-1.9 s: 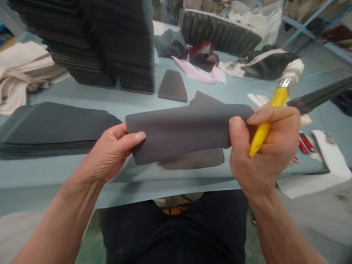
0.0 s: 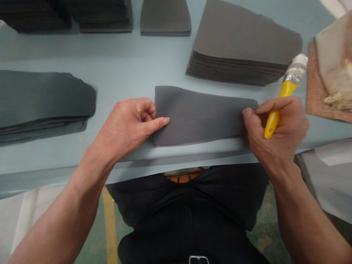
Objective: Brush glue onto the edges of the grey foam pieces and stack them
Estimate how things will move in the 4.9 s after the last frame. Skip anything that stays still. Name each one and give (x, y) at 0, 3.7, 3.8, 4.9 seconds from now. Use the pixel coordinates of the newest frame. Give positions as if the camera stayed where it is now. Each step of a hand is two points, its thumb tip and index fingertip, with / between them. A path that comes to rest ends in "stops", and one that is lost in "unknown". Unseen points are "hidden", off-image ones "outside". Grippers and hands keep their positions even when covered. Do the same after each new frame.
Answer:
yellow-handled glue brush: (285, 94) (307, 95) (312, 94) (261, 88)
dark fabric piece: (201, 116) (185, 121) stops
right hand: (245, 111)/(256, 115) (259, 108)/(267, 108) (249, 115)/(267, 113) (221, 136)/(237, 110)

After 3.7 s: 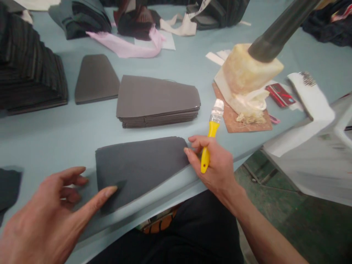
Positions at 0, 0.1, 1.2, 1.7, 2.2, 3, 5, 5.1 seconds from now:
yellow-handled glue brush: (212, 134) (213, 134) (185, 131) (195, 135) (231, 92) (251, 58) (134, 21) (139, 20)
dark fabric piece: (140, 169) (165, 134) stops
right hand: (188, 149)/(192, 149) (181, 158)/(192, 154) (169, 180)/(172, 154) (173, 186)/(179, 155) (199, 105)/(208, 102) (275, 45)/(239, 51) outside/(132, 38) outside/(137, 37)

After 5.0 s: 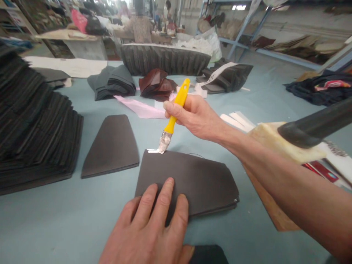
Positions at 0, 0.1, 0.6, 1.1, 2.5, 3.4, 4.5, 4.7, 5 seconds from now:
yellow-handled glue brush: (174, 116) (181, 116) (215, 122) (258, 133) (174, 122) (246, 135) (301, 147) (292, 144) (260, 147)
left hand: (173, 232)/(183, 198) (171, 231)/(182, 196) (173, 234)/(180, 198) (171, 231)/(178, 196) (174, 239)/(181, 198) (179, 242)/(180, 198) (180, 238)/(179, 195) (183, 237)/(181, 195) (188, 240)/(181, 195)
right hand: (159, 104)/(166, 121) (167, 106)/(172, 121) (204, 111)/(204, 128) (250, 127)/(238, 140) (154, 112)/(167, 131) (232, 130)/(226, 140) (287, 134)/(275, 148) (285, 132)/(263, 144) (253, 136)/(242, 151)

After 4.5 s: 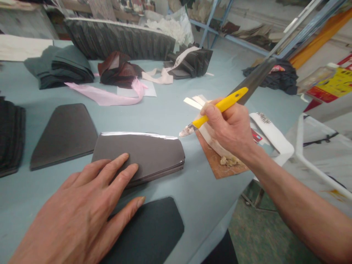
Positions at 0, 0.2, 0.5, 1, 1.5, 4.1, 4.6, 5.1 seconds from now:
yellow-handled glue brush: (212, 114) (200, 111) (186, 117) (208, 116) (111, 167) (248, 167) (250, 159) hidden
grey foam piece: (140, 155) (140, 155) (140, 155) (140, 155) (140, 155) (141, 153) (127, 165) outside
left hand: (134, 199)/(137, 169) (135, 196)/(138, 169) (136, 197)/(138, 169) (122, 181)/(134, 164) (101, 162)/(122, 158) (113, 180)/(124, 163) (81, 197)/(82, 193) unknown
right hand: (199, 104)/(201, 118) (189, 101)/(189, 115) (174, 108)/(180, 124) (202, 105)/(197, 121) (75, 169)/(107, 180) (250, 157)/(230, 163) (215, 177)/(223, 178) unknown

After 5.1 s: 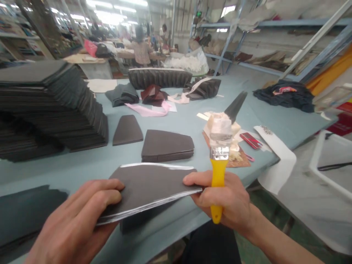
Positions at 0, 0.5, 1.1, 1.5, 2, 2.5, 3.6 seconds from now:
yellow-handled glue brush: (219, 167) (215, 168) (210, 165) (206, 166) (200, 169) (200, 168) (199, 165)
grey foam piece: (150, 188) outside (141, 212) (151, 204) (151, 202) (151, 201) (154, 197)
left hand: (112, 217)/(122, 209) (75, 253)/(76, 251) (121, 205)/(107, 218) (131, 200)/(118, 215) (132, 199)/(121, 215) (132, 201)/(122, 215) (134, 199)/(120, 212)
right hand: (194, 191)/(198, 207) (180, 187)/(196, 203) (185, 175)/(200, 176) (188, 176)/(198, 177) (184, 178)/(194, 179) (185, 178)/(195, 178) (184, 174)/(193, 176)

